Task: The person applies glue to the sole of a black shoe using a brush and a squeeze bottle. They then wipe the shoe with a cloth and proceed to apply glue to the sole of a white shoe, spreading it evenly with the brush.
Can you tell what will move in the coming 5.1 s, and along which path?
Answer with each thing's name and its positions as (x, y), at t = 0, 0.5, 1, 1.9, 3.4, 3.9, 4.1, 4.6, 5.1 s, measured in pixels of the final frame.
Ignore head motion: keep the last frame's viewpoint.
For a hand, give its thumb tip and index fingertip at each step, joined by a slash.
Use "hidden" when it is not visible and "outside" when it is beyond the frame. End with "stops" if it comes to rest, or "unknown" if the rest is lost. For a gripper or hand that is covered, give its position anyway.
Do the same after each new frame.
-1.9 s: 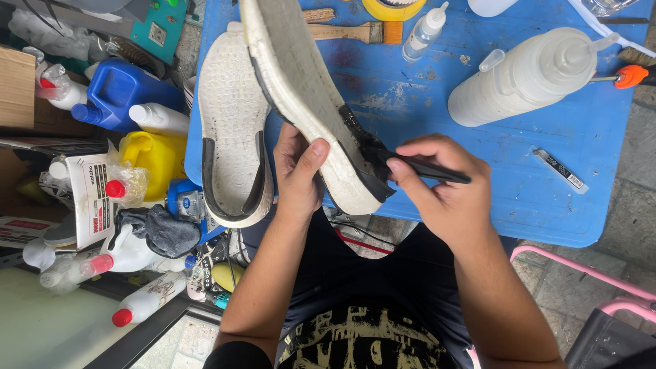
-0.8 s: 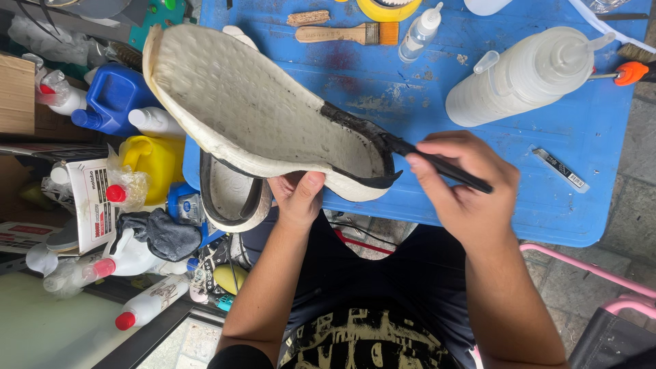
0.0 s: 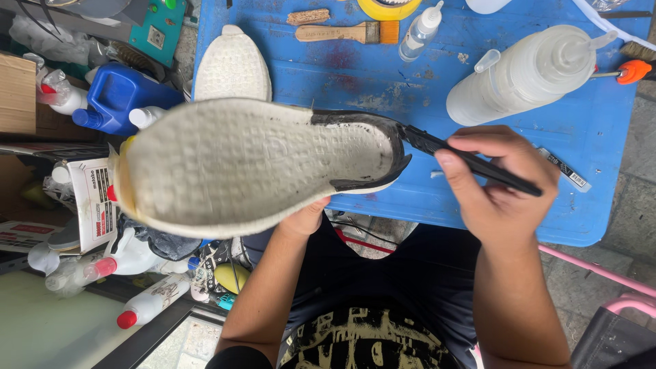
white shoe sole with black heel trim: (256, 164) (329, 226) (334, 228) (341, 212) (346, 194) (329, 201) (327, 204) (337, 212) (337, 209)
black glue brush: (469, 161) (450, 136) (438, 135) (473, 154) (477, 178) (478, 144) (537, 141) (510, 136) (506, 136)
large translucent squeeze bottle: (521, 77) (521, 77) (521, 77) (521, 77) (521, 77) (508, 77) (530, 82) (476, 79) (474, 78)
left hand: (328, 197)/(312, 160) (281, 163)/(314, 162) (292, 157)/(319, 159) (301, 171)/(318, 171) (297, 147)/(347, 141) (275, 144)/(328, 132) (273, 145)/(331, 130) (289, 141)/(325, 133) (291, 144)/(319, 132)
right hand: (442, 151)/(459, 144) (425, 125)/(437, 127) (412, 131)/(423, 122) (468, 138)/(455, 143) (558, 142)/(454, 113) (567, 88)/(509, 71) (603, 122)/(555, 89) (455, 118)/(483, 84) (451, 112)/(485, 76)

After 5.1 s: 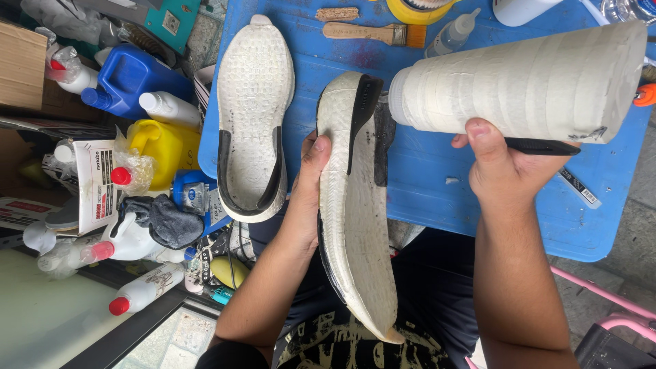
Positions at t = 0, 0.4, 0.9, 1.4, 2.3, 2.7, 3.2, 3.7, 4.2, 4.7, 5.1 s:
white shoe sole with black heel trim: (355, 207) (352, 200) (349, 191) (344, 186) (348, 190) (355, 194) (362, 197) (364, 195) (362, 191) (363, 182) (363, 159)
black glue brush: (533, 147) (537, 155) (532, 168) (540, 175) (491, 170) (475, 196) (449, 114) (441, 109) (454, 115) (436, 123) (439, 114)
large translucent squeeze bottle: (515, 86) (512, 95) (495, 112) (499, 130) (549, 92) (568, 98) stops
left hand: (318, 138)/(340, 129) (316, 140)/(331, 126) (310, 135)/(329, 125) (298, 129)/(344, 117) (303, 123)/(356, 117) (313, 128)/(362, 129) (327, 135)/(339, 122) (328, 136)/(338, 121) (331, 137)/(331, 120) (332, 133)/(334, 117) (345, 122)/(337, 102)
right hand: (480, 119)/(516, 86) (482, 130)/(508, 98) (477, 146)/(507, 113) (490, 163)/(506, 124) (558, 111)/(499, 97) (521, 152)/(483, 162) (429, 107)/(441, 100) (422, 103)/(434, 97) (430, 103)/(443, 102) (423, 114)/(433, 112) (426, 105)/(437, 104)

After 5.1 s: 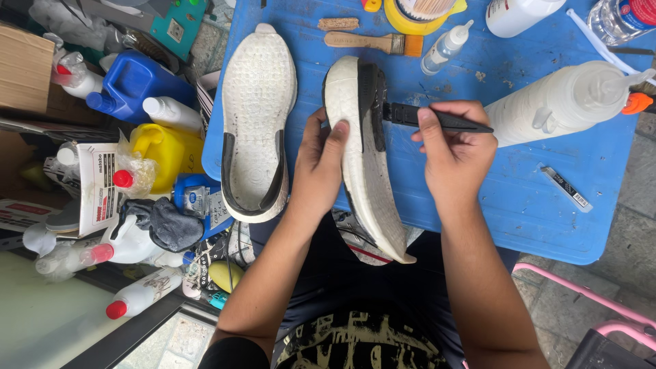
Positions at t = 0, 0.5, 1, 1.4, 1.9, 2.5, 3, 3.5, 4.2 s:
white shoe sole with black heel trim: (363, 162) (362, 164) (361, 163) (358, 166) (343, 173) (337, 175) (378, 162) (379, 161) (370, 159)
black glue brush: (437, 119) (445, 116) (430, 132) (441, 143) (432, 172) (425, 186) (532, 206) (504, 159) (506, 145)
large translucent squeeze bottle: (556, 104) (556, 104) (556, 104) (556, 104) (556, 104) (556, 104) (556, 104) (559, 88) (508, 99)
left hand: (346, 125)/(338, 107) (342, 128)/(338, 99) (337, 129)/(339, 104) (327, 132)/(328, 110) (308, 148)/(302, 79) (301, 95)/(357, 79) (308, 142)/(370, 82) (305, 157)/(349, 54) (292, 147)/(338, 62)
right hand: (424, 110)/(435, 110) (427, 108)/(437, 106) (413, 127)/(421, 124) (425, 138)/(433, 134) (420, 170)/(427, 164) (407, 181)/(417, 175) (569, 173)/(567, 160) (579, 95)/(527, 76) (456, 139)/(474, 114)

